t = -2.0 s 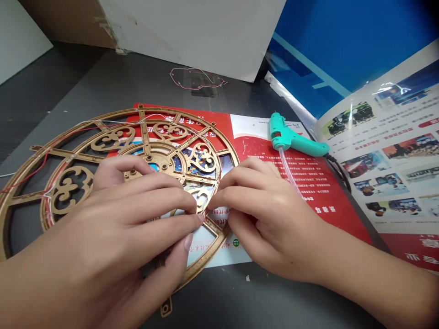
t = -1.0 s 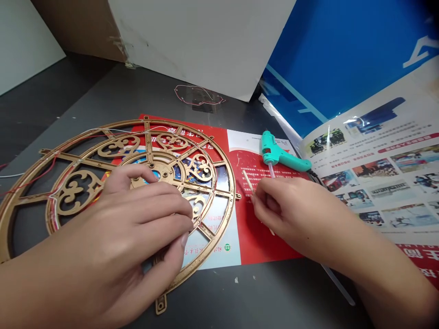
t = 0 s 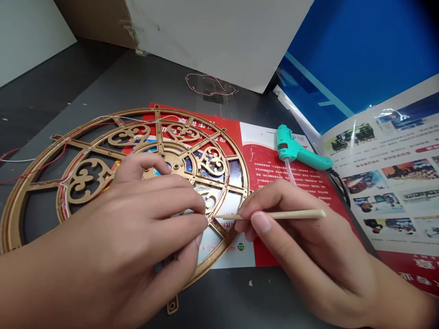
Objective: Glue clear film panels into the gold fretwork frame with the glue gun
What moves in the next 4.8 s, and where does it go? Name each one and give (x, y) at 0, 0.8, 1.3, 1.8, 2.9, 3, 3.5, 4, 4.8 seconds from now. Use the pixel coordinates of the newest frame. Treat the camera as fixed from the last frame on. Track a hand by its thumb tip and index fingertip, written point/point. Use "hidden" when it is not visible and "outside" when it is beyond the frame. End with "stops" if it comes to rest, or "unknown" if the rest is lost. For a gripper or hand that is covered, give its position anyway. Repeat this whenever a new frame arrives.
thin wooden stick: (269, 216) (269, 218) (262, 221) (261, 212) (261, 224) (263, 228) (268, 238) (265, 238) (263, 239)
left hand: (191, 223)/(207, 235) (194, 227)/(209, 240) (195, 226)/(206, 240) (194, 228)/(205, 238) (190, 262)/(194, 254) (187, 283)/(188, 267) (195, 232)/(204, 238) (196, 234)/(203, 241) (198, 292)/(189, 271)
right hand: (239, 214)/(244, 244) (245, 209)/(241, 240) (228, 224)/(242, 239) (232, 210)/(243, 233) (224, 227)/(249, 257) (218, 230)/(253, 257) (228, 228)/(258, 267) (228, 221)/(246, 265) (234, 223)/(238, 262)

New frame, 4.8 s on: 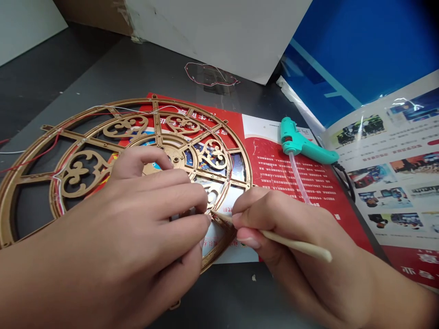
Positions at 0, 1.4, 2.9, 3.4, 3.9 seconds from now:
left hand: (200, 287)/(191, 267) (199, 231)/(203, 239) unknown
right hand: (238, 218)/(243, 258) (235, 224)/(249, 256) (235, 218)/(253, 264) (239, 217)/(243, 258) (229, 219)/(239, 268)

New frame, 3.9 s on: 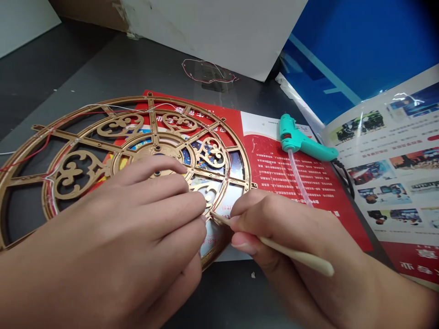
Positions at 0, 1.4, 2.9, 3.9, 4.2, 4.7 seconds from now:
thin wooden stick: (270, 242) (284, 199) (264, 231) (262, 222) (280, 211) (267, 225)
right hand: (227, 219)/(238, 268) (243, 196)/(252, 225) (228, 223)/(234, 253) (225, 208)/(226, 245) (244, 205)/(244, 228) (228, 212)/(238, 261)

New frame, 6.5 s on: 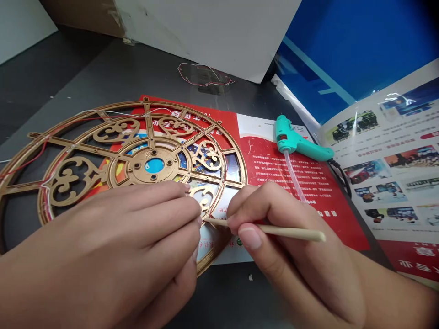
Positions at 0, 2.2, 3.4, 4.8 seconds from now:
right hand: (229, 216)/(239, 255) (225, 212)/(240, 258) (222, 217)/(257, 247) (220, 214)/(228, 258)

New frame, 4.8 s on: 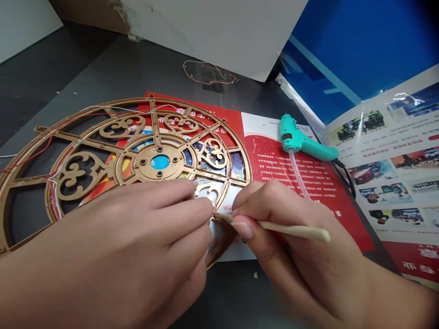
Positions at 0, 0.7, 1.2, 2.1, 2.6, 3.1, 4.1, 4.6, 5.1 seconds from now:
thin wooden stick: (269, 226) (271, 217) (271, 221) (284, 217) (272, 220) (275, 208) (271, 188) (256, 183) (258, 180)
left hand: (182, 257)/(191, 234) (194, 255)/(204, 238) (199, 249)/(204, 238) (184, 256)/(197, 239) (184, 261)/(195, 250) (199, 247)/(193, 255) (196, 241)/(198, 247) (193, 246)/(201, 246) (193, 249)/(203, 241)
right hand: (228, 211)/(237, 255) (236, 205)/(248, 244) (223, 222)/(260, 255) (257, 207)/(258, 238) (230, 220)/(264, 237) (240, 206)/(264, 227) (239, 186)/(255, 209) (227, 191)/(239, 223) (233, 187)/(234, 211)

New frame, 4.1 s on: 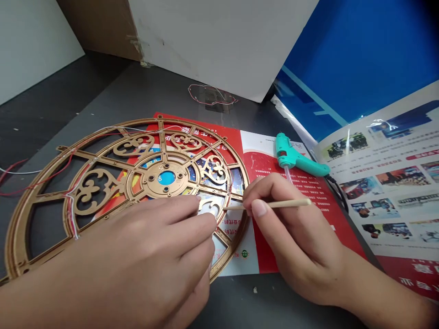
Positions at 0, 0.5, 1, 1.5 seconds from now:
thin wooden stick: (269, 205) (256, 199) (257, 196) (260, 192)
left hand: (199, 254)/(201, 261) (195, 260)/(202, 260) stops
right hand: (241, 201)/(255, 224) (230, 207)/(240, 236) (235, 202)/(235, 225) (239, 193)/(237, 214)

